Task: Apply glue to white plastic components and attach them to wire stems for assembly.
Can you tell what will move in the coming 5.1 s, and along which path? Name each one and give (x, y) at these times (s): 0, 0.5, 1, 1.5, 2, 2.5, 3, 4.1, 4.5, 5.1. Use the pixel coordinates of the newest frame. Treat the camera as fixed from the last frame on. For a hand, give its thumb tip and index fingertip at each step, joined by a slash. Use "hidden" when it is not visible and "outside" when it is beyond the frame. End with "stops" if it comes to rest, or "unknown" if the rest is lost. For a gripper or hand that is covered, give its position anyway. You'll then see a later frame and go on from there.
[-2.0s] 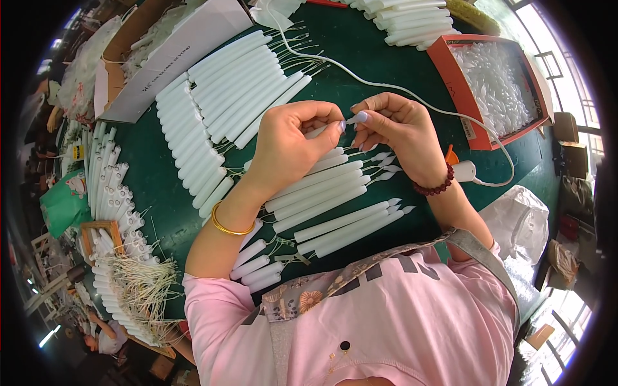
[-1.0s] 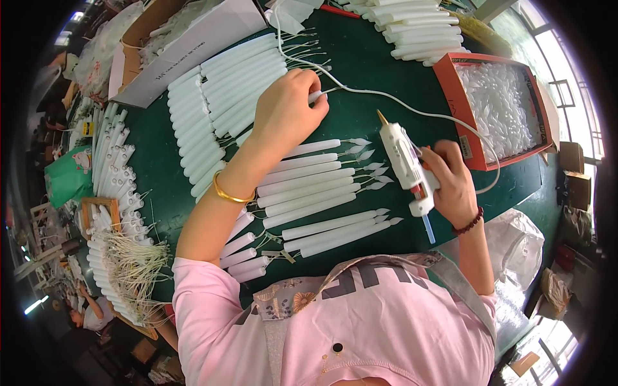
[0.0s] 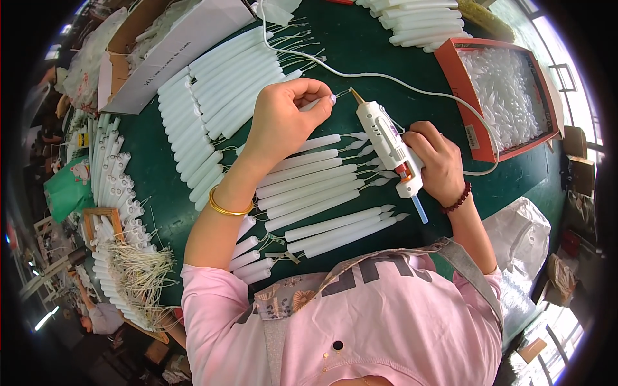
white hot glue gun: (391, 147) (427, 172) (427, 172) (427, 172) (427, 172) (427, 172) (425, 167) (383, 131) (380, 131) (427, 162)
white candle tube with wire stem: (307, 107) (309, 113) (307, 111) (310, 111) (310, 109) (315, 114) (313, 121) stops
white candle tube with wire stem: (285, 79) (285, 79) (285, 79) (285, 79) (285, 79) (285, 79) (296, 80) (295, 98) (295, 97) (299, 99)
translucent plastic flame tip: hidden hidden hidden (510, 84) (373, 94) (359, 103) (357, 110) stops
left hand: (332, 100)/(330, 101) (330, 109)/(330, 107) (327, 106)/(325, 103) (331, 105)/(330, 101) (333, 104)/(333, 101) (336, 113)/(335, 107) (303, 84)/(299, 76) (319, 90)/(315, 87) (318, 90)/(314, 87) (318, 96)/(316, 84)
right hand: (404, 155)/(406, 139) (463, 184)/(457, 167) (488, 103)/(490, 98) (511, 82)/(509, 75) (384, 92)/(388, 87) (384, 100)/(385, 89) (459, 187)/(443, 160) (395, 141)/(396, 123) (396, 141)/(396, 124) (458, 179)/(451, 160)

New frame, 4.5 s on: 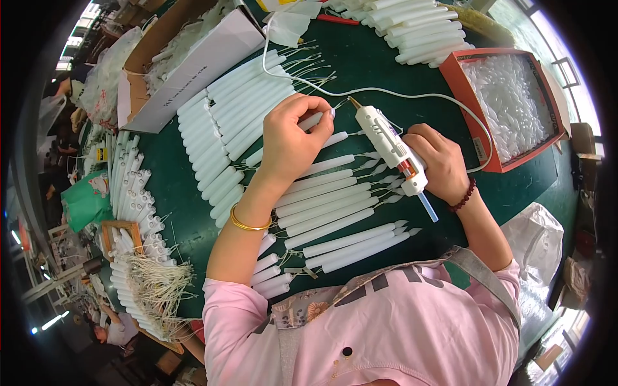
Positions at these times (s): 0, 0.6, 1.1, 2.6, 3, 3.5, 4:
white hot glue gun: (391, 150) (436, 176) (438, 178) (438, 178) (436, 177) (402, 125) (394, 135)
white candle tube with wire stem: (309, 122) (315, 123) (313, 124) (319, 132) (326, 131) stops
white candle tube with wire stem: (258, 120) (258, 120) (258, 120) (258, 120) (250, 138) (255, 142) (259, 140)
left hand: (330, 113)/(327, 111) (331, 119)/(328, 108) (329, 119)/(327, 112) (340, 121)/(341, 116) (307, 101)/(306, 90) (323, 102)/(311, 98) (332, 109)/(325, 109)
right hand: (406, 159)/(405, 142) (467, 191)/(459, 173) (483, 106)/(485, 99) (419, 115)/(407, 89) (475, 194)/(454, 164) (428, 144)/(413, 117) (411, 150)/(408, 128)

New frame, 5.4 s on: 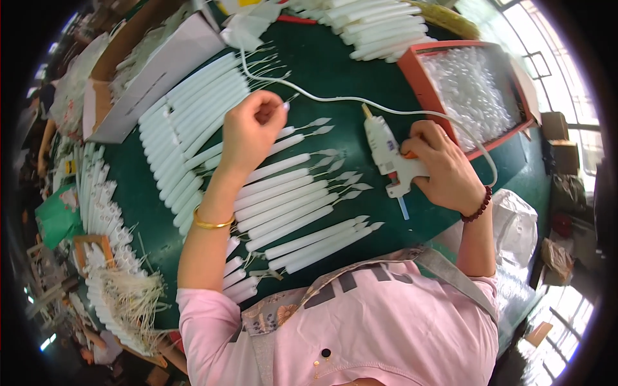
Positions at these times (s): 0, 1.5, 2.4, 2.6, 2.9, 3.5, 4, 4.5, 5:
white hot glue gun: (391, 157) (399, 169) (399, 169) (399, 169) (399, 169) (399, 169) (419, 188) (539, 209) (565, 296)
translucent plastic flame tip: hidden hidden (304, 88) (298, 92) (296, 97) (304, 106) stops
left hand: (283, 108)/(278, 109) (284, 109)/(280, 107) (283, 107)/(282, 105) (283, 107)/(282, 104) (286, 108)/(286, 105) (272, 93)/(273, 89) (281, 74)/(281, 69) (527, 82)/(556, 86) (521, 158)/(531, 151)
right hand: (421, 174)/(407, 150) (467, 66)/(457, 49) (306, 78)/(308, 82) (299, 81)/(302, 84) (299, 89)/(298, 89) (439, 180)/(418, 151) (433, 188)/(433, 165) (522, 194)/(529, 185) (568, 265)/(569, 268)

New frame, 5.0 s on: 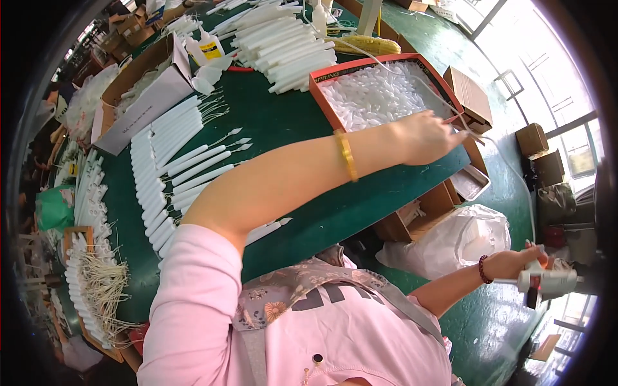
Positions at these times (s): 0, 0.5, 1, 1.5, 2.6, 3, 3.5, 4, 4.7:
white hot glue gun: (546, 280) (489, 111) (320, 175) (322, 136) (288, 165) stops
white candle tube with wire stem: (203, 178) (203, 178) (203, 178) (217, 177) (190, 168) stops
white candle tube with wire stem: (186, 156) (186, 156) (191, 155) (175, 152) (175, 152) (175, 152) (154, 161) (161, 160) (162, 166)
white candle tube with wire stem: (180, 144) (180, 144) (180, 144) (180, 144) (180, 144) (180, 144) hidden hidden (175, 159)
left hand: (439, 144)/(452, 136) (347, 151)/(355, 145) (209, 146)/(213, 142) (232, 166)/(236, 162) (189, 112)/(185, 110) (185, 120)/(183, 115) (209, 148)/(208, 143) (216, 147)/(212, 143) (222, 135)/(222, 129)
right hand: (542, 245)/(546, 250) (476, 114)/(478, 112) (344, 188)/(336, 166) (322, 191)/(318, 152) (318, 172)/(299, 152) (310, 162)/(296, 154) (380, 129)/(376, 118) (332, 163)/(322, 151) (340, 152)/(331, 143)

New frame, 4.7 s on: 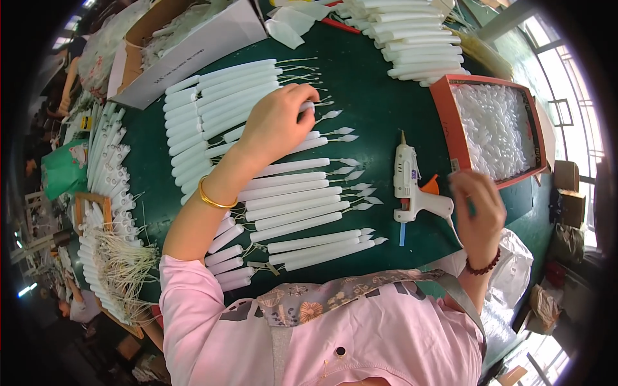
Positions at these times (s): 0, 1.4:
left hand: (313, 110)/(313, 101) (324, 129)/(324, 121)
right hand: (460, 186)/(458, 176) (421, 202)/(414, 174)

